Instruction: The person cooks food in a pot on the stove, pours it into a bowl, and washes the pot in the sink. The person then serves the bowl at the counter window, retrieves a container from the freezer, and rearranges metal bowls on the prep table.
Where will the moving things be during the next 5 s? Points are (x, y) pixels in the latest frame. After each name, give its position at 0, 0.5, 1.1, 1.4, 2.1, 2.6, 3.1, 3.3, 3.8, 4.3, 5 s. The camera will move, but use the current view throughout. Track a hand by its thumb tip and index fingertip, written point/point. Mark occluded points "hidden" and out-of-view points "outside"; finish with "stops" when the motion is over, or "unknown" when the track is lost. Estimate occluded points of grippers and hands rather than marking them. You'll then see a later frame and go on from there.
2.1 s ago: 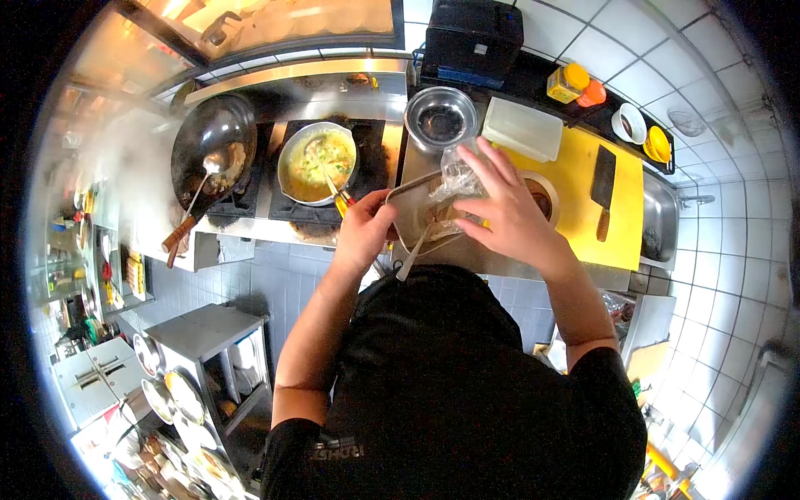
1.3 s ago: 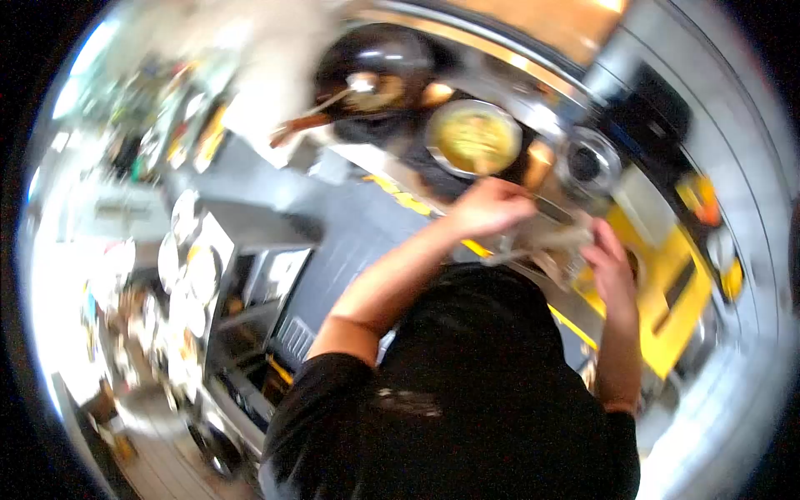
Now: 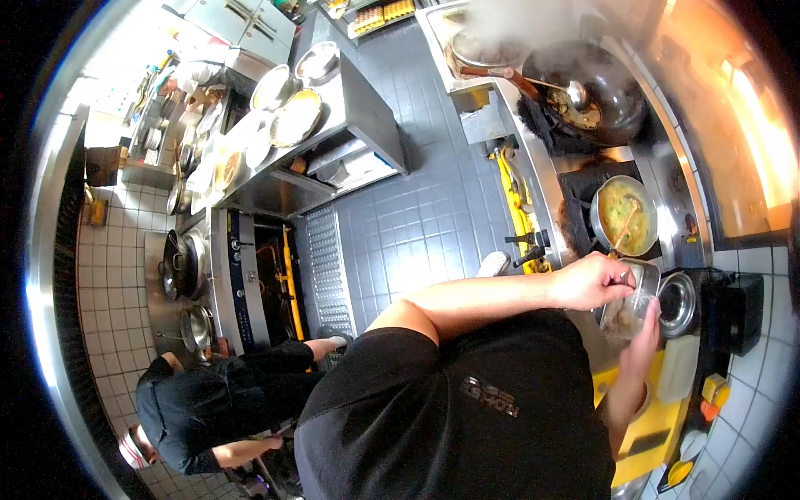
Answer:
rectangular steel container: (629, 297) (635, 279) (647, 278) (647, 276) (647, 273) (650, 273) (649, 268) (651, 269) (649, 274) (645, 279) (652, 279)
clear plastic bag of seasoning: (624, 314) (629, 293) (639, 289) (637, 287) (640, 283) (642, 284) (642, 281) (648, 291) stops
long metal spoon: (620, 290) (619, 296) (645, 304) (634, 301) (641, 299) (642, 310) (614, 194) (622, 209) (642, 253) (660, 307) (639, 299)
left hand: (627, 296)/(631, 288) (615, 298)/(630, 294) (618, 315)/(642, 315) (616, 310)/(635, 305) (629, 301)/(644, 300) (636, 317)/(648, 308) (641, 258)/(645, 248) (649, 282)/(655, 278) (649, 270)/(653, 258) (656, 300)/(650, 287) (631, 301)/(638, 300)
right hand: (658, 305)/(648, 294) (656, 293)/(657, 284) (665, 294)/(664, 287) (664, 291)/(664, 286) (665, 287)/(667, 283) (667, 287)/(667, 284) (664, 282)/(665, 278) (664, 283)/(667, 283) (662, 286)/(666, 284) (662, 289)/(664, 288) (666, 293)/(673, 290)

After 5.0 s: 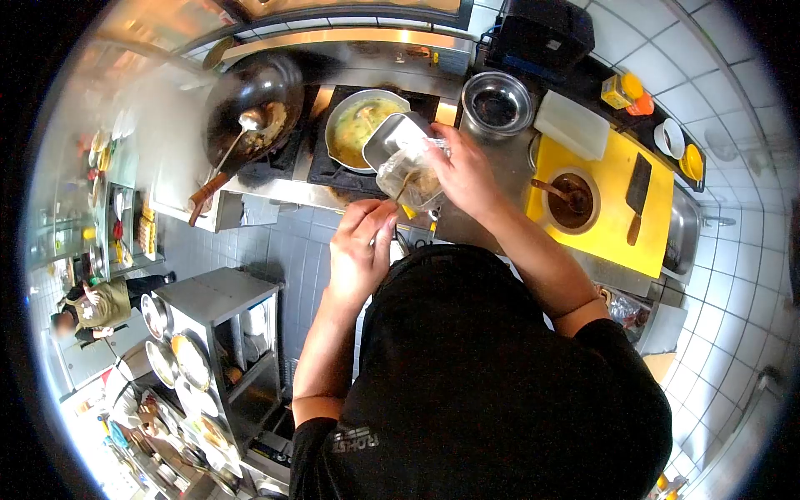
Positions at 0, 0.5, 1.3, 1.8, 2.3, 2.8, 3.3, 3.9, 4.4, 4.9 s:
rectangular steel container: (404, 157) (397, 161) (398, 167) (408, 162) (431, 159) (452, 159) (473, 157) (525, 179) (527, 185) (524, 187)
clear plastic bag of seasoning: (412, 175) (408, 179) (407, 184) (416, 182) (437, 178) (455, 177) (477, 175) (524, 193) (526, 200) (525, 201)
long metal spoon: (394, 204) (379, 201) (366, 211) (370, 210) (395, 202) (416, 193) (412, 187) (336, 178) (332, 175) (329, 175)
left hand: (390, 217)/(395, 207) (359, 200)/(368, 201) (345, 210)/(361, 208) (340, 216)/(355, 213) (359, 208)/(376, 205) (373, 198)/(389, 197) (364, 198)/(382, 194) (308, 199)/(321, 193) stops
right hand: (427, 146)/(438, 127) (423, 151)/(433, 128) (422, 149)/(431, 137) (433, 146)/(436, 140) (460, 144)/(457, 143) (481, 145)/(479, 146) (502, 147)/(498, 145) (554, 173)/(544, 172) (556, 181)/(547, 180) (554, 182)/(546, 180)

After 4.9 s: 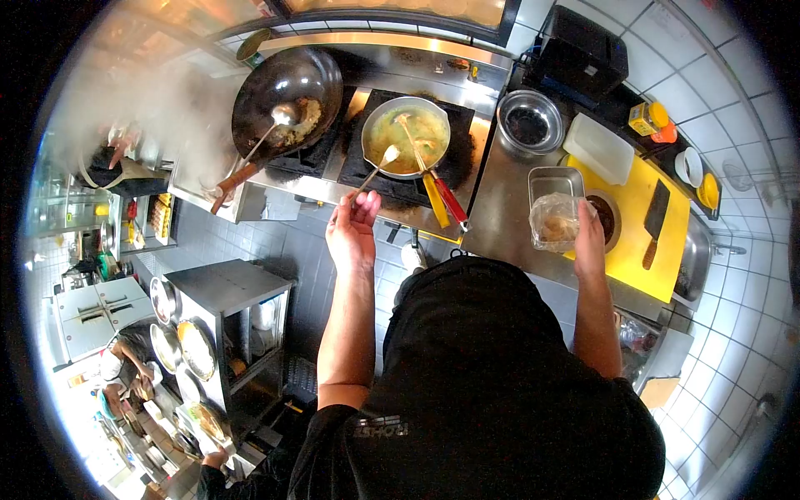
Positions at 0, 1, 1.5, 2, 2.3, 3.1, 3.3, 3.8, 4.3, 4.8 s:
rectangular steel container: (555, 206) (558, 210) (545, 191) (514, 179) (510, 181) (506, 176) (518, 178) (521, 180) (507, 199) (497, 203)
clear plastic bag of seasoning: (555, 220) (557, 224) (543, 209) (513, 199) (509, 203) (506, 197) (518, 194) (520, 198) (516, 217) (520, 211)
long metal spoon: (369, 177) (370, 167) (402, 190) (505, 224) (499, 222) (473, 212) (454, 194) (474, 200) (478, 236) (508, 250)
left hand: (343, 199)/(354, 194) (369, 193)/(365, 176) (395, 223)/(395, 205) (491, 236)/(494, 228) (494, 222)/(496, 219) (451, 207)/(463, 211) (407, 198)/(424, 197) (444, 194)/(456, 198) (437, 177)/(437, 164) (478, 198)/(476, 173)
right hand: (584, 204)/(576, 201) (587, 209)/(578, 206) (581, 192)/(571, 191) (548, 178)/(551, 171) (543, 178)/(546, 171) (537, 174)/(539, 168) (546, 171)/(547, 169) (550, 174)/(549, 172) (544, 190)/(532, 183) (547, 201)/(548, 190)

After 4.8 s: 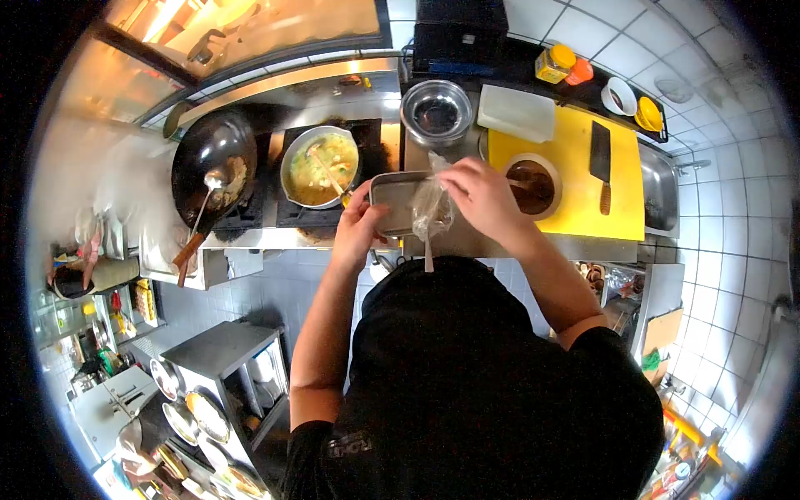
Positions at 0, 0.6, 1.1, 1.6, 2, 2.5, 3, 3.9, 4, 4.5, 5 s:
rectangular steel container: (408, 204) (443, 199) (469, 165) (502, 134) (526, 91) (524, 66) stops
clear plastic bag of seasoning: (431, 204) (465, 199) (505, 157) (533, 128) (543, 80) (526, 54) stops
long metal spoon: (428, 246) (472, 239) (502, 202) (536, 149) (558, 112) (557, 68) (557, 68) (557, 68) (557, 68) hidden hidden
ladle with yellow handle: (334, 182) (334, 182) (334, 182) (334, 182) (334, 182) (334, 182) (334, 182) (322, 206) (325, 189) (336, 220) (338, 195)
white paper order ticket: hidden hidden hidden hidden hidden hidden hidden (479, 1) (479, 1) (482, 1) outside
left hand: (383, 206)/(378, 182) (424, 205)/(418, 175) (451, 179)/(435, 154) (491, 159)/(488, 139) (520, 109)/(521, 104) (532, 108)/(505, 102) (348, 250)/(328, 221) (336, 232)/(334, 221) (343, 220)/(344, 207) (344, 264)/(352, 245) (352, 225)/(356, 211)
right hand: (446, 186)/(444, 176) (454, 179)/(452, 159) (505, 170)/(512, 173) (538, 137)/(536, 129) (597, 109)/(592, 103) (561, 219)/(571, 206) (556, 195)/(568, 177) (520, 203)/(537, 178) (523, 178)/(532, 158) outside outside

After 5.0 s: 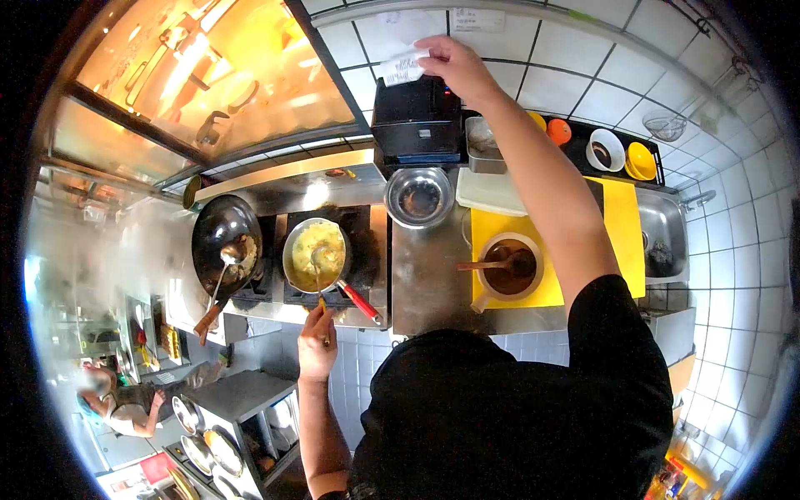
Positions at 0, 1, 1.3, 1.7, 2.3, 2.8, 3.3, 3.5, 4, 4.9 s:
ladle with yellow handle: (320, 294) (322, 285) (320, 309) (331, 293) (337, 277) stops
white paper order ticket: (402, 69) (363, 82) (345, 93) (243, 168) (197, 404) (230, 456) (237, 473) (214, 464) (159, 431) (154, 414)
left hand: (329, 323)/(331, 311) (343, 314)/(342, 300) (337, 345)/(335, 330) (356, 319)/(351, 312) (252, 394)/(251, 373) (230, 465)/(226, 461) (274, 487)/(272, 484) (337, 472)/(338, 470) (408, 472)/(411, 469) (402, 459)/(407, 459)
right hand: (418, 63)/(414, 49) (381, 74)/(374, 54) (361, 87)/(354, 69) (262, 154)/(248, 131) (196, 400)/(176, 396) (223, 454)/(216, 453) (228, 470)/(228, 470) (207, 461)/(206, 461) (161, 431)/(159, 431) (155, 414)/(155, 416)

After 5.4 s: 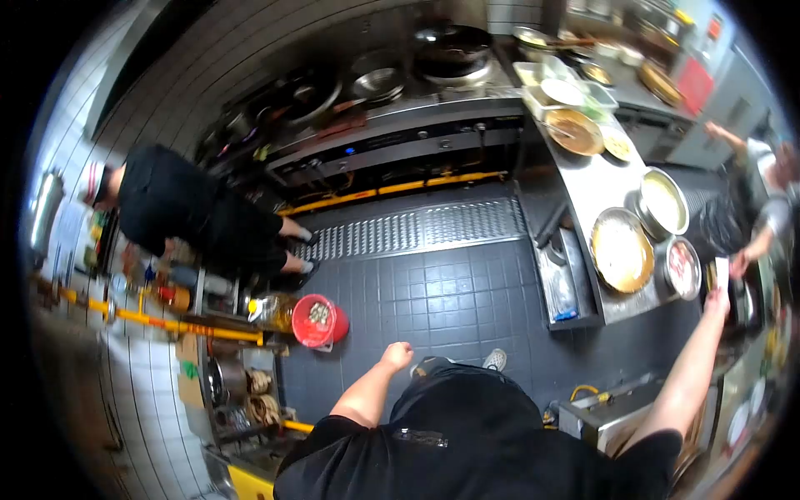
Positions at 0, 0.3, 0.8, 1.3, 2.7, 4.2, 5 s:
white paper order ticket: (721, 274) (716, 256) hidden hidden hidden hidden hidden
black wok with wooden handle: outside outside outside outside outside (516, 442) hidden
steel ladle with wooden grip: outside outside outside outside outside (507, 417) hidden
left hand: (411, 352)/(410, 348) (392, 381)/(391, 379) (394, 353)/(393, 350) (448, 305)/(448, 301) outside (473, 442)/(472, 440) (489, 468)/(485, 467)
right hand: (719, 286)/(717, 282) (722, 265)/(718, 261) (664, 260)/(657, 257) (469, 455)/(459, 452) (334, 460)/(334, 452) (292, 427)/(296, 425) (301, 419)/(304, 417)

